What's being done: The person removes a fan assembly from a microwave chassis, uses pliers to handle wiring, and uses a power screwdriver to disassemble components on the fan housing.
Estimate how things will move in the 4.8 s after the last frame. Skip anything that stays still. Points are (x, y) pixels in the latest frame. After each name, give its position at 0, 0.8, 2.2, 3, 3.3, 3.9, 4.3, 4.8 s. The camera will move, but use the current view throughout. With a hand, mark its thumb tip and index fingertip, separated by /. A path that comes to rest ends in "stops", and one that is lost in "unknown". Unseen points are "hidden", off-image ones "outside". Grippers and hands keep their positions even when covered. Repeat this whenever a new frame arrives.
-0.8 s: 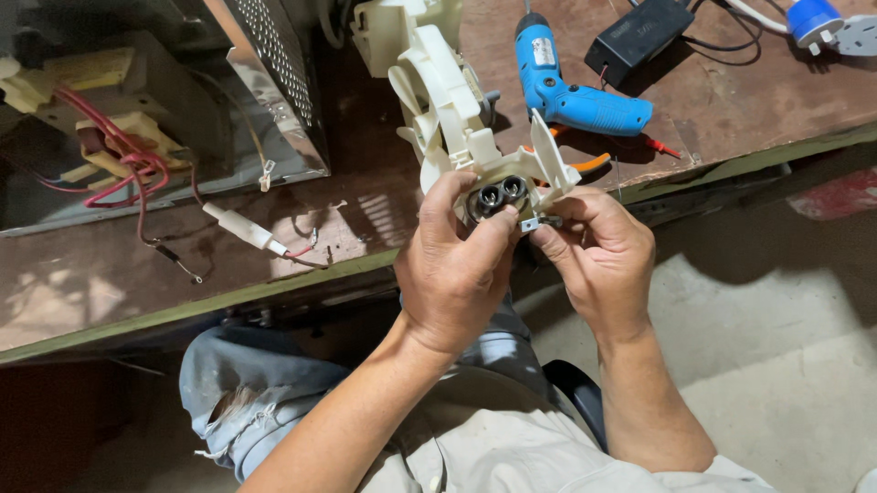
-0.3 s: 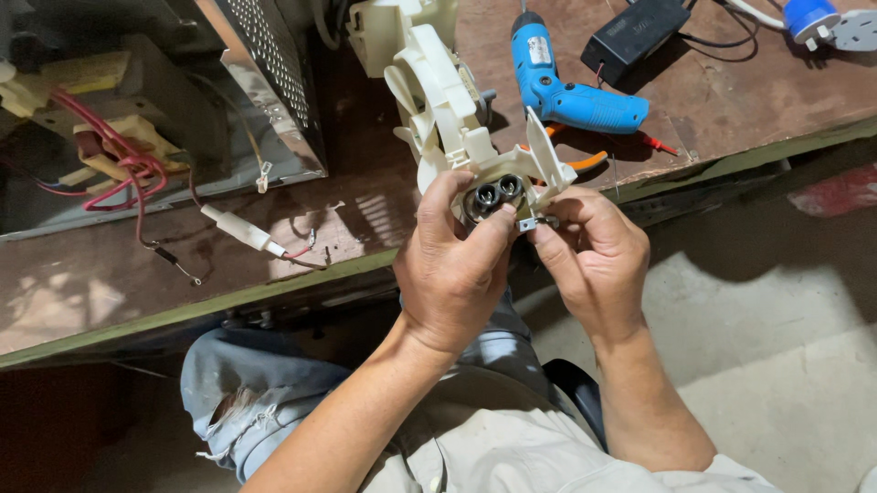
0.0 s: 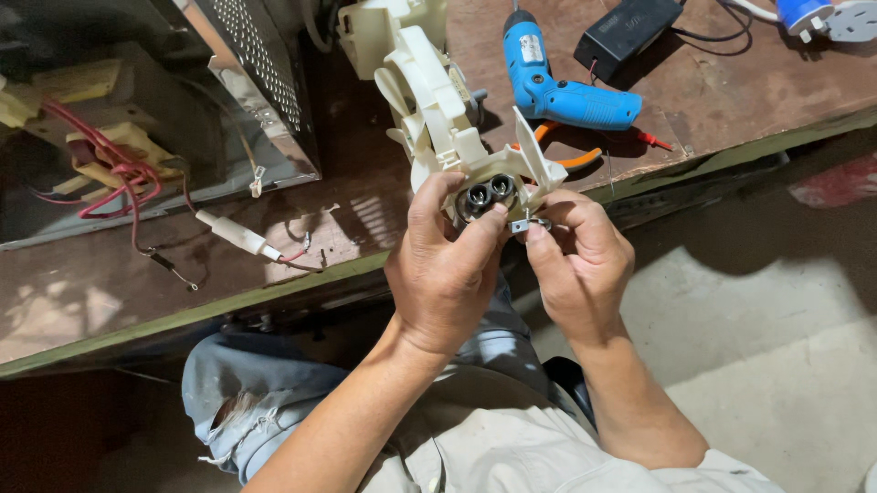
white plastic fan assembly: (449, 123) (441, 117) (448, 104) stops
blue power screwdriver: (543, 89) (543, 89) (553, 74) (626, 299) (587, 301) (585, 300) (572, 304) (587, 301)
left hand: (496, 220)/(495, 205) (486, 202)/(476, 161) (508, 172)/(495, 108) (513, 171)/(491, 112) (516, 177)/(492, 109) (518, 173)/(493, 110) (515, 178)/(491, 111) (511, 177)/(494, 116)
right hand: (532, 226)/(537, 210) (526, 192)/(537, 166) (564, 112)/(554, 59) (609, 366)/(679, 324) (570, 366)/(642, 325) (569, 362)/(641, 324) (552, 362)/(621, 319) (564, 354)/(633, 318)

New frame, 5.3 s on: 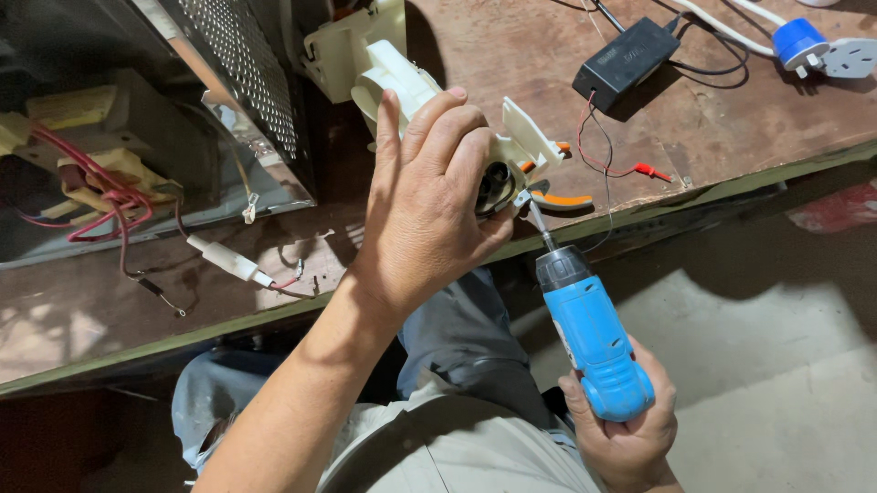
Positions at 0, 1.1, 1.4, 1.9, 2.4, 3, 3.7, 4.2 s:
white plastic fan assembly: (451, 129) (450, 126) (449, 127) (447, 127) (444, 127) (443, 129) (465, 109) (447, 123)
blue power screwdriver: (591, 330) (593, 324) (600, 320) (604, 314) (600, 311) (621, 290) (726, 99) (531, 39)
left hand: (505, 202)/(491, 147) (503, 200)/(491, 143) (505, 198)/(492, 140) (499, 199)/(490, 140) (501, 197)/(489, 142) (506, 194)/(490, 145) (523, 173)/(514, 115) (498, 196)/(495, 142)
right hand: (564, 383)/(639, 348) (569, 379)/(641, 339) (576, 375)/(643, 334) (584, 375)/(651, 326) (583, 375)/(648, 323) (600, 358)/(649, 302) (705, 149)/(768, 82) (552, 72)/(545, 5)

